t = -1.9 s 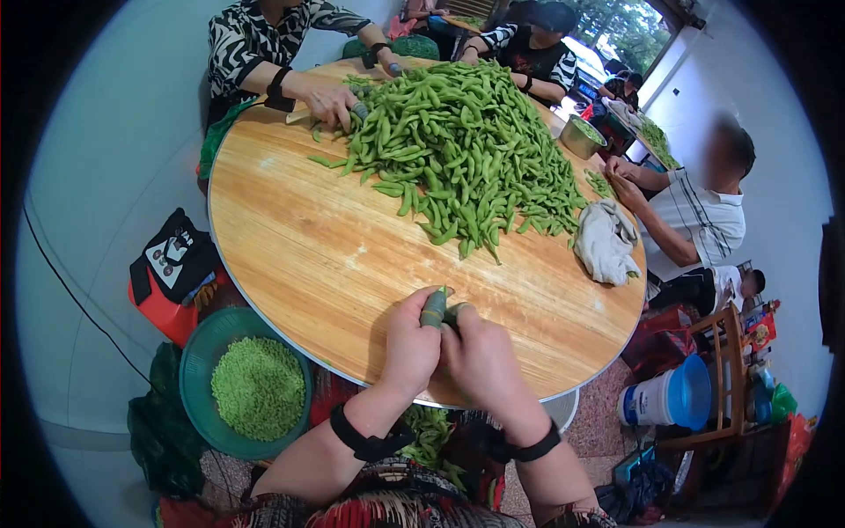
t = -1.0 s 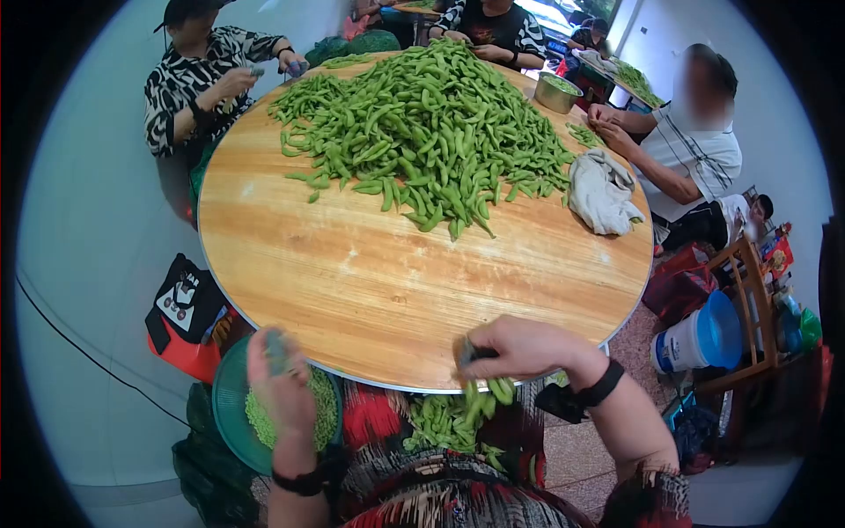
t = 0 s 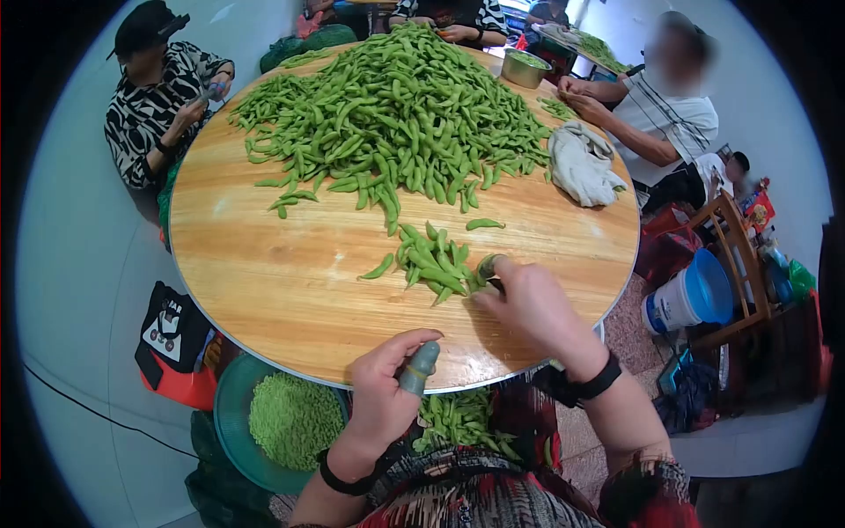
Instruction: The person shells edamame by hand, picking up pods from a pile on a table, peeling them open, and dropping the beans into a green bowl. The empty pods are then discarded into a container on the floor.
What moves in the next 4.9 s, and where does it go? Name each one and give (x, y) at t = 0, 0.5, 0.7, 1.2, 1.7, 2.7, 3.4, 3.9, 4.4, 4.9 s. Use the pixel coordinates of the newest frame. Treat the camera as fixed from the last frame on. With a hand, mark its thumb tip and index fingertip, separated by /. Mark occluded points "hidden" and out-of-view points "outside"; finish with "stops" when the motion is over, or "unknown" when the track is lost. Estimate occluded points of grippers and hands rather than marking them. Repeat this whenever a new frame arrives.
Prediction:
green edamame pod: hidden hidden hidden hidden hidden hidden (444, 283) (462, 303) (455, 326) (468, 341)
left hand: (428, 353)/(434, 336) (447, 353)/(457, 331) (451, 331)/(457, 314) (468, 318)/(466, 311) (510, 337)/(502, 329) (485, 371)/(505, 336) (426, 351)/(427, 331) (445, 326)/(439, 296) (471, 344)/(471, 321) (476, 342)/(478, 338)
right hand: (488, 290)/(500, 279) (487, 290)/(489, 285) (490, 281)/(495, 276) (502, 335)/(501, 356) (509, 343)/(507, 354) (513, 341)/(507, 347) (450, 302)/(475, 300) (496, 295)/(498, 286) (505, 331)/(500, 341) (498, 350)/(500, 369)

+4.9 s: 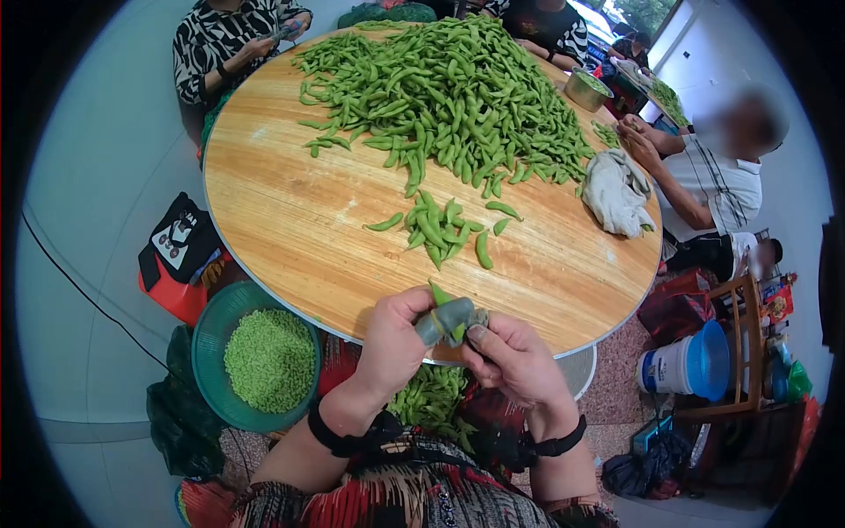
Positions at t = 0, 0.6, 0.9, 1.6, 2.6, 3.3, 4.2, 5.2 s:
green edamame pod: (483, 249) (483, 249) (483, 249) (483, 249) (470, 307) (478, 321) hidden hidden
green edamame pod: (446, 309) (463, 295) (480, 332) (451, 305) hidden hidden hidden hidden
green edamame pod: hidden hidden hidden hidden hidden hidden (455, 259) (469, 307)
left hand: (454, 312)/(457, 309) (461, 314)/(460, 277) (457, 324)/(479, 278) (457, 294)/(458, 267) (451, 293)/(456, 284) (459, 297)/(476, 286) (460, 287)/(466, 249) (454, 307)/(466, 295)
right hand: (473, 326)/(469, 346) (480, 314)/(473, 332) (489, 301)/(480, 307) (472, 287)/(473, 288) (492, 315)/(479, 334) (494, 316)/(478, 325) (474, 285)/(475, 291) (478, 268)/(477, 265)

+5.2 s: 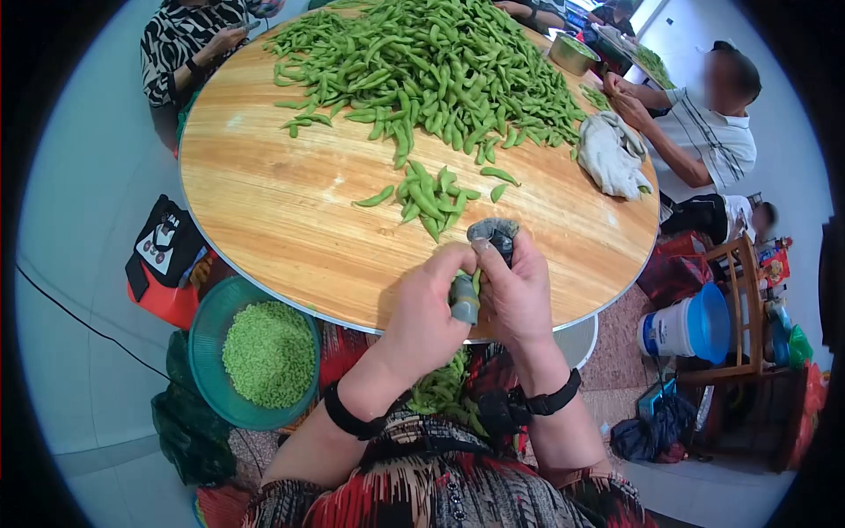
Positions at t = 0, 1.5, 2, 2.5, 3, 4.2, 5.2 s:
curved green edamame pod: (375, 198) (466, 246) (476, 285) (461, 293) (439, 362) hidden hidden
green edamame pod: hidden hidden (428, 253) (428, 253) (420, 259) (452, 314) (470, 265)
left hand: (459, 281)/(472, 267) (462, 235)/(470, 219) (480, 269)/(492, 265) (476, 295)/(485, 281) (426, 349)/(444, 318) (438, 285)/(442, 290) (468, 269)/(451, 212)
right hand: (482, 236)/(480, 233) (505, 252)/(501, 281) (506, 288)/(505, 307) (489, 298)/(489, 301) (440, 267)/(448, 256) (468, 307)/(460, 328) (483, 230)/(475, 235)

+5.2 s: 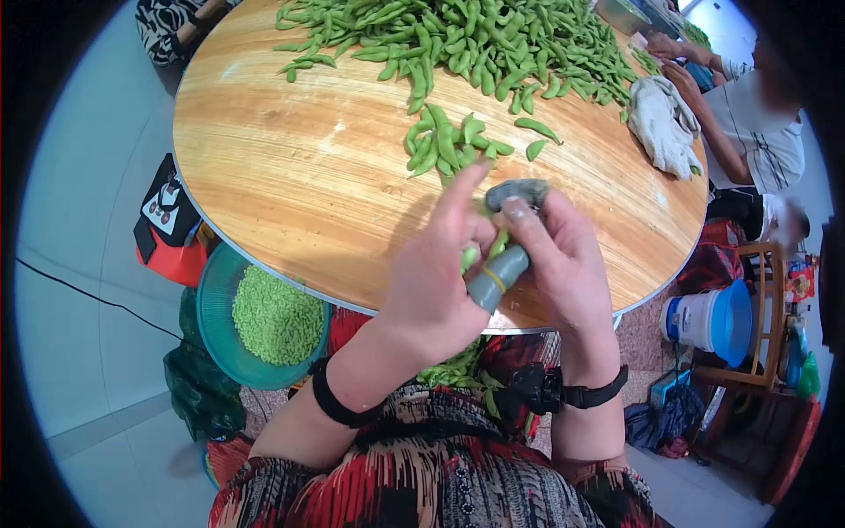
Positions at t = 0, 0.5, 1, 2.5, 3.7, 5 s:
short green edamame pod: (486, 216) (486, 216) (486, 216) (486, 216) (477, 288) hidden
left hand: (492, 249)/(474, 173) (480, 296)/(491, 201) (477, 338)/(524, 298) (329, 251)/(355, 243) (472, 318)/(483, 273) (479, 304)/(504, 259)
right hand: (515, 201)/(504, 205) (506, 228)/(497, 228) (506, 285)/(498, 271) (530, 327)/(524, 294) (508, 305)/(487, 324) (507, 253)/(507, 261)

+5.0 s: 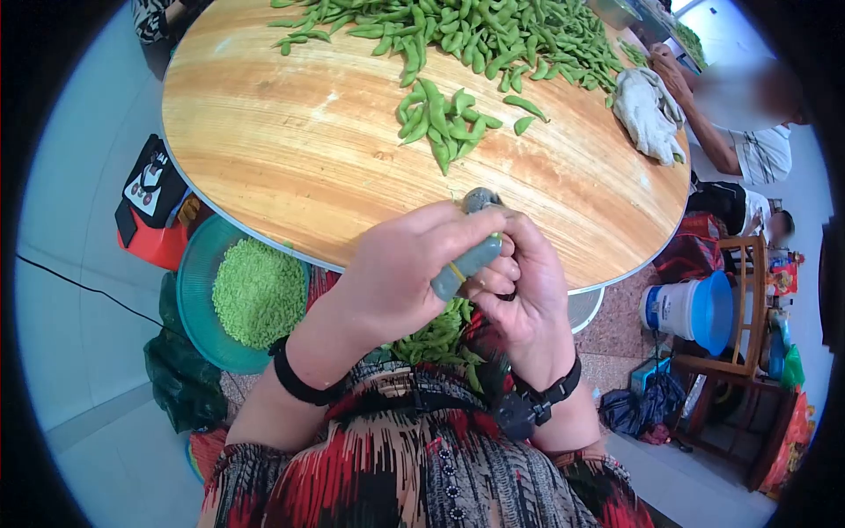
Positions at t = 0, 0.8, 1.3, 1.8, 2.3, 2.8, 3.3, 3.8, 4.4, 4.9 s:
green edamame pod: hidden (509, 148) (505, 233) (480, 234) (438, 215) hidden hidden hidden hidden hidden
green edamame pod: hidden (465, 155) (465, 155) (465, 155) (465, 155) (495, 180) (483, 269) (491, 228) (485, 178) (493, 190)
left hand: (472, 262)/(497, 215) (474, 197)/(483, 167) (481, 231)/(489, 204) (485, 264)/(487, 231) (427, 225)/(444, 204) (479, 267)/(490, 221) (472, 246)/(482, 229) (492, 236)/(502, 202) (478, 183)/(502, 163) (474, 208)/(489, 175)
right hand: (499, 213)/(498, 221) (519, 162)/(531, 157) (535, 244)/(523, 280) (494, 251)/(482, 269) (493, 148)/(499, 135) (508, 211)/(520, 205) (515, 269)/(502, 294) (508, 243)/(492, 250) (505, 193)/(519, 210) (520, 205)/(523, 211)

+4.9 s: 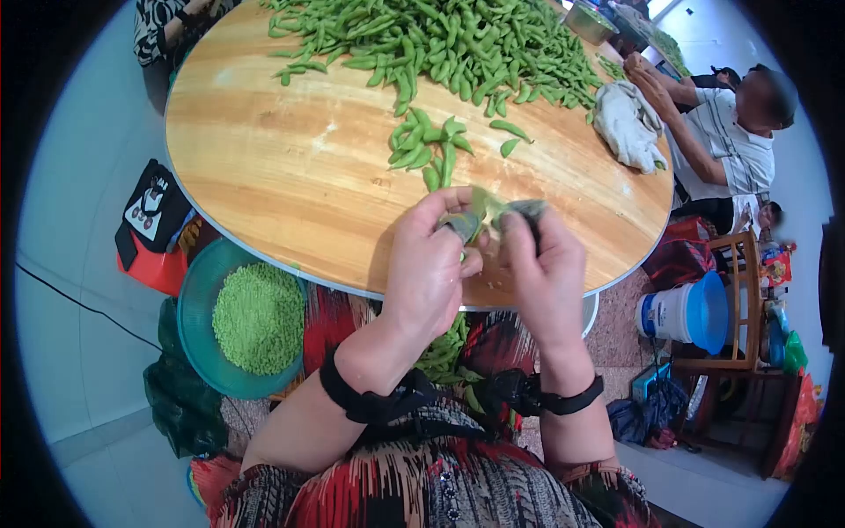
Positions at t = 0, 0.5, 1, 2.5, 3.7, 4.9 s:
green edamame pod: (448, 164) (448, 164) (457, 175) (453, 232) (416, 185) (411, 218)
left hand: (467, 226)/(479, 195) (438, 305)/(437, 286) (226, 309)/(219, 285) (478, 269)/(470, 230) (383, 209)/(416, 188) (410, 220)/(408, 193)
right hand: (509, 221)/(511, 226) (472, 193)/(489, 198) (469, 199)/(485, 200) (481, 250)/(472, 265) (429, 214)/(436, 205) (446, 219)/(434, 243)

